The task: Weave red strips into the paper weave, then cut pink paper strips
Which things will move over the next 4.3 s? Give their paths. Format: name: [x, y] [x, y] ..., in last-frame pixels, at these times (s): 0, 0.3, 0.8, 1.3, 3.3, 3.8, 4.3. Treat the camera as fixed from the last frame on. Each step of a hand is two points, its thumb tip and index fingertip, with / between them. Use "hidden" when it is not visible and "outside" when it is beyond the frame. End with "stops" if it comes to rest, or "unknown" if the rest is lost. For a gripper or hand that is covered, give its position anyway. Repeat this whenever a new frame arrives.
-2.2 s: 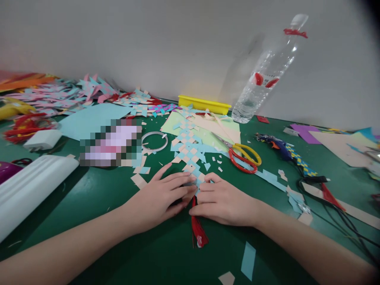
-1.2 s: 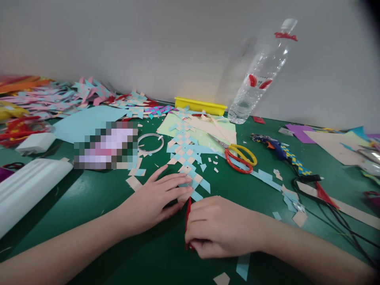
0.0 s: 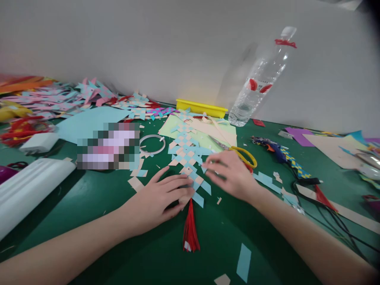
left hand: [182, 203]/[195, 194] [181, 204]/[193, 194] [182, 204]/[194, 195] [182, 203]/[195, 192] [199, 214]/[193, 214] [194, 215]/[187, 217] [192, 211]/[187, 215]
right hand: [211, 175]/[205, 169] [188, 257]/[183, 241] [187, 261]/[187, 253] [229, 150]/[224, 149] [178, 127]/[184, 123] [181, 119]/[181, 117] [186, 103]/[184, 96]

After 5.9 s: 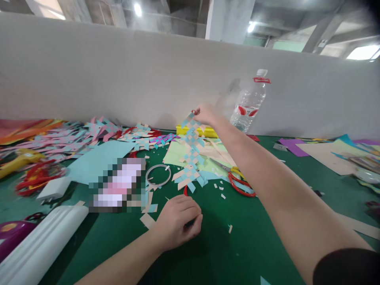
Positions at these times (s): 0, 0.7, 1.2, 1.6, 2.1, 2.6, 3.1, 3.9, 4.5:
blue and peach paper weave with red tassel: [191, 153] hidden hidden hidden [178, 141] stops
red and yellow scissors: [236, 177] [236, 177] [236, 177] [236, 177] [236, 177] [239, 178] [258, 178] [264, 179] [264, 179]
light blue paper offcut: [209, 175] [209, 175] [209, 175] [209, 175] [209, 175] [209, 175] [209, 175] [194, 179] [201, 192]
left hand: [200, 215]/[201, 223] [203, 222]/[201, 232] [203, 225]/[200, 232] [203, 224]/[200, 232] [202, 223]/[199, 232] [201, 222]/[199, 232] [202, 221]/[201, 230] [202, 214]/[199, 222] [197, 210]/[194, 218]

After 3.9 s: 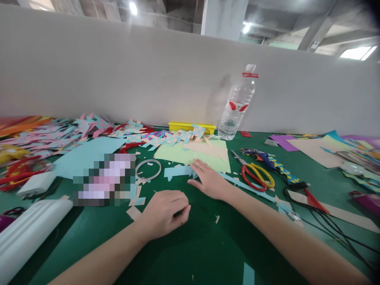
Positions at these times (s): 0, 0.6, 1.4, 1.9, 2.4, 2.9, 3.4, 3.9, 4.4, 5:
paper stack with pale green top sheet: [193, 154] [193, 154] [193, 151] [192, 149] [192, 149] [193, 149] [192, 149] [192, 149] [192, 148] [192, 145]
light blue paper offcut: [182, 171] [188, 184] [202, 180] stops
left hand: [187, 204]/[185, 212] [182, 200]/[179, 209] [199, 172]/[199, 170] [194, 166]/[197, 158] [195, 168]/[198, 162] [196, 170]/[198, 168] stops
right hand: [189, 181]/[191, 164] [196, 182]/[189, 173] [216, 157]/[214, 161] [217, 156]/[213, 156] [214, 163]/[207, 156] [215, 162]/[208, 155] [214, 163]/[207, 163] [213, 164]/[209, 167] [214, 164]/[206, 165] [214, 162]/[207, 153]

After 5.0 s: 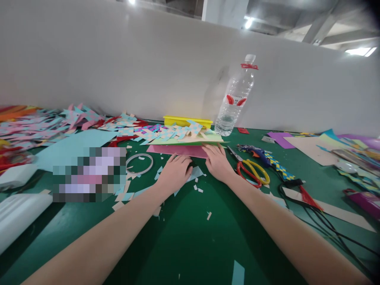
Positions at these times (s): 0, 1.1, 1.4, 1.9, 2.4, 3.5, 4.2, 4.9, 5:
pink paper sheet: [181, 150] [181, 150] [184, 148] [184, 148] [184, 150] hidden [178, 215] stops
paper stack with pale green top sheet: [187, 140] [190, 139] [191, 138] [191, 136] [196, 132] [189, 141] [188, 145] stops
left hand: [191, 166]/[193, 163] [188, 162]/[188, 156] [188, 163]/[186, 156] [189, 162]/[188, 154] [180, 164]/[178, 154] unknown
right hand: [208, 157]/[201, 148] [206, 144]/[203, 147] [207, 145]/[202, 145] [205, 146]/[203, 145] [213, 139]/[208, 145] [209, 147]/[206, 146] [204, 156]/[206, 157] stops

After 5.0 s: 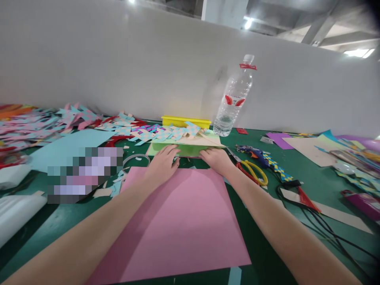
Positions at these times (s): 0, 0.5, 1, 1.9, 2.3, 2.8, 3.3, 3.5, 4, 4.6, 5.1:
left hand: [177, 158]/[181, 152] [178, 162]/[182, 163] [180, 162]/[183, 164] [180, 163]/[185, 155] [180, 161]/[185, 153] [177, 158]/[182, 151] [177, 160]/[180, 161] [177, 160]/[180, 162] [178, 160]/[181, 159] [177, 160]/[182, 154] [177, 158]/[181, 155]
right hand: [201, 156]/[203, 156] [202, 156]/[203, 154] [201, 157]/[203, 155] [203, 149]/[204, 151] [205, 148]/[206, 150] [206, 147]/[205, 148] [204, 151]/[204, 153] [201, 154]/[203, 154] [203, 154]/[200, 153] [200, 156]/[198, 155] [200, 156]/[198, 151]

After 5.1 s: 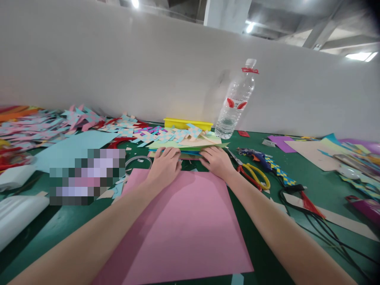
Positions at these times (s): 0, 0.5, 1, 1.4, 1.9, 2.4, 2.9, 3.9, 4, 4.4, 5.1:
bright blue paper sheet: [189, 153] [189, 148] [188, 154] [191, 152] [172, 135] [134, 126] [169, 128] [191, 144] [190, 144] [193, 115] [188, 147]
paper stack with pale green top sheet: [188, 144] [190, 142] [191, 143] [197, 146] [197, 158] [197, 158] [197, 158] [197, 158] [197, 158] [197, 158] hidden
left hand: [179, 160]/[183, 157] [178, 158]/[182, 147] [179, 154]/[179, 158] [175, 144]/[172, 150] [144, 110]/[143, 112] [105, 95]/[101, 81] [148, 123]/[151, 133] [152, 142]/[160, 136] [143, 133]/[152, 132] [145, 117]/[164, 104] [168, 164]/[173, 155]
right hand: [202, 158]/[200, 154] [204, 154]/[198, 153] [201, 157]/[201, 160] [214, 146]/[205, 156] [213, 147]/[206, 157] [205, 167]/[202, 164] [209, 148]/[182, 140] [221, 135]/[219, 134] [220, 134]/[218, 133] [235, 122]/[237, 111] [218, 144]/[221, 130]

